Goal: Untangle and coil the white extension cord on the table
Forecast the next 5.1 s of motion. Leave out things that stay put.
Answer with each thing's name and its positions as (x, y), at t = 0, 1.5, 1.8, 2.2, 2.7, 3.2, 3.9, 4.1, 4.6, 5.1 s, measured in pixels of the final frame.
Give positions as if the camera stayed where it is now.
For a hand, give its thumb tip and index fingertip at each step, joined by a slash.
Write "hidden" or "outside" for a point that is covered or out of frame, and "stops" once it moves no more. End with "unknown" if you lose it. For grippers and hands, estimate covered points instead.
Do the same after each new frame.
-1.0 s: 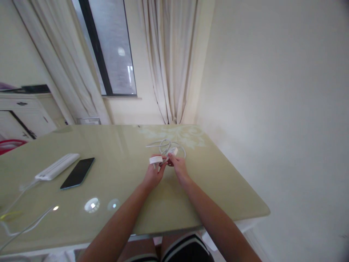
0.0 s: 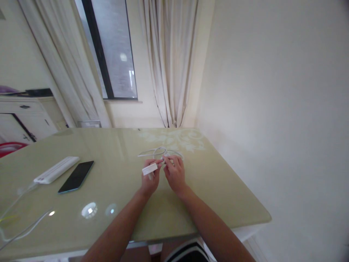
white extension cord: (161, 155) (156, 160) (159, 158) (159, 167) (172, 177) (175, 177) (180, 175) (181, 173) (168, 165) (154, 146)
left hand: (159, 164)/(161, 161) (150, 153)/(151, 157) (156, 156)/(160, 161) (134, 148)/(135, 154) (115, 143)/(120, 149) (161, 167)/(163, 167) (162, 162)/(160, 163) (155, 158)/(158, 158) (123, 154)/(121, 150) (137, 156)/(142, 161)
right hand: (168, 164)/(162, 155) (159, 165)/(160, 162) (160, 165)/(162, 167) (175, 181)/(180, 189) (202, 186)/(202, 191) (186, 178)/(183, 172) (193, 166)/(184, 163) (196, 171)/(186, 166) (197, 172)/(190, 167) (164, 141)/(164, 139)

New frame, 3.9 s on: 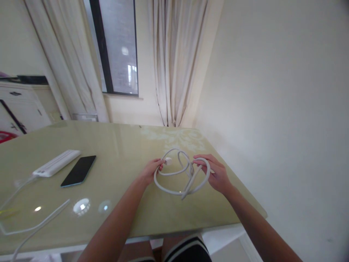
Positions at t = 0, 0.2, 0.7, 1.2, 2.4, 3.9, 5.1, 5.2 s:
white extension cord: (185, 173) (187, 171) (173, 163) (159, 144) (122, 149) (129, 150) (168, 156) (169, 156)
left hand: (166, 160)/(163, 161) (159, 155)/(162, 156) (127, 150)/(125, 146) (144, 153)/(148, 158) (137, 159)/(129, 146) (145, 160)/(141, 151) (158, 163)/(158, 160) (159, 162)/(160, 159)
right hand: (201, 165)/(193, 162) (203, 169)/(195, 165) (203, 171)/(196, 166) (169, 139)/(168, 137) (169, 163)/(165, 163) (169, 163)/(166, 158) (190, 150)/(190, 149) (188, 151)/(191, 146)

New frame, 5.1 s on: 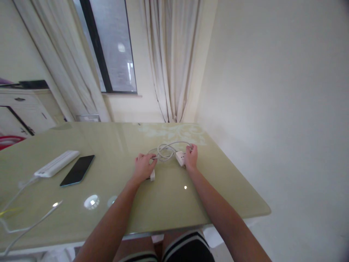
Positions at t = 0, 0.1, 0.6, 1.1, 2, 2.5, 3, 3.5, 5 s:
white extension cord: (166, 153) (167, 153) (167, 156) (179, 156) (158, 156) (159, 156) (160, 153) stops
left hand: (156, 160)/(157, 157) (157, 159)/(158, 156) (161, 157)/(158, 159) (164, 170)/(162, 156) (135, 155)/(129, 153) (135, 159)/(133, 156) (158, 161)/(157, 157) (152, 153)/(152, 153) (146, 151)/(148, 151)
right hand: (188, 145)/(188, 144) (186, 146)/(189, 141) (173, 154)/(168, 151) (206, 138)/(205, 137) (231, 144)/(219, 150) (208, 138)/(202, 149) (190, 144)/(194, 144) (181, 150)/(182, 146) (174, 155)/(173, 153)

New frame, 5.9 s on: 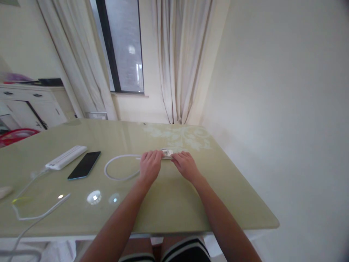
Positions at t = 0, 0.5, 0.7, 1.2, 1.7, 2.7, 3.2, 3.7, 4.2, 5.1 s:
white extension cord: (155, 154) (153, 154) (141, 155) (144, 154) (150, 152) (178, 153) (183, 149) (190, 140) (188, 140) (179, 148)
left hand: (161, 154)/(161, 155) (154, 151)/(155, 151) (158, 153)/(160, 152) (170, 161)/(171, 152) (170, 164)/(171, 160) (162, 166)/(157, 157) (164, 161)/(156, 165) (167, 163)/(161, 166) (164, 157)/(164, 154) (166, 154)/(169, 153)
right hand: (171, 159)/(170, 158) (167, 162)/(168, 156) (166, 161)/(169, 163) (167, 163)/(167, 163) (169, 164)/(168, 155) (198, 146)/(198, 147) (209, 127)/(212, 127) (206, 87)/(206, 100) (186, 69)/(182, 93) (166, 82)/(165, 106)

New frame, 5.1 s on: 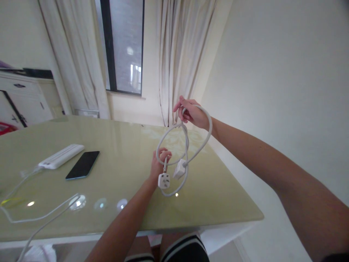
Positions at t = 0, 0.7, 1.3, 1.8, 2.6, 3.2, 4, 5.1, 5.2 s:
white extension cord: (184, 150) (198, 151) (187, 163) (178, 150) (172, 152) (167, 156) (160, 154) (139, 156) (139, 156)
left hand: (168, 156)/(171, 155) (136, 150)/(139, 148) (147, 151)/(147, 148) (181, 171)/(182, 158) (154, 152)/(157, 153) (162, 157)/(162, 157) (156, 154)/(155, 153) (165, 158)/(164, 157) (164, 158)/(164, 155)
right hand: (181, 92)/(175, 112) (197, 100)/(199, 111) (193, 122)/(198, 124) (186, 107)/(183, 104) (183, 143)/(187, 144) (174, 157)/(175, 157) (182, 157)/(182, 156) (165, 171)/(167, 161) (164, 171)/(167, 162)

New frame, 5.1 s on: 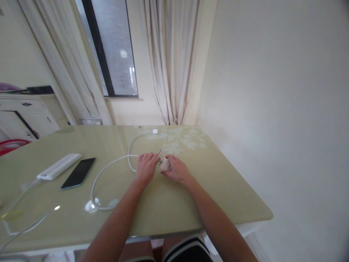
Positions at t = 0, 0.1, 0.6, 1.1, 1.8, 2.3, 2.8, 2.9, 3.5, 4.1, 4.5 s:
white extension cord: (132, 159) (131, 159) (133, 156) (151, 160) (153, 165) (180, 170) (203, 163) (206, 166) (194, 175) (198, 240) (188, 195)
left hand: (159, 159)/(160, 157) (157, 158)/(159, 155) (158, 160)/(161, 152) (156, 158)/(152, 152) (136, 165)/(141, 160) (129, 155)/(131, 160) (177, 126)/(184, 128) (186, 121)/(197, 125) (197, 117)/(199, 120) (94, 102)/(104, 114) (92, 81)/(100, 92)
right hand: (161, 172)/(163, 161) (159, 172)/(162, 162) (164, 158)/(163, 154) (185, 148)/(187, 144) (164, 168)/(164, 167) (216, 132)/(213, 135) (188, 131)/(190, 138) (184, 136)/(185, 145) (253, 94)/(224, 114) (300, 80)/(288, 84) (256, 68)/(255, 79)

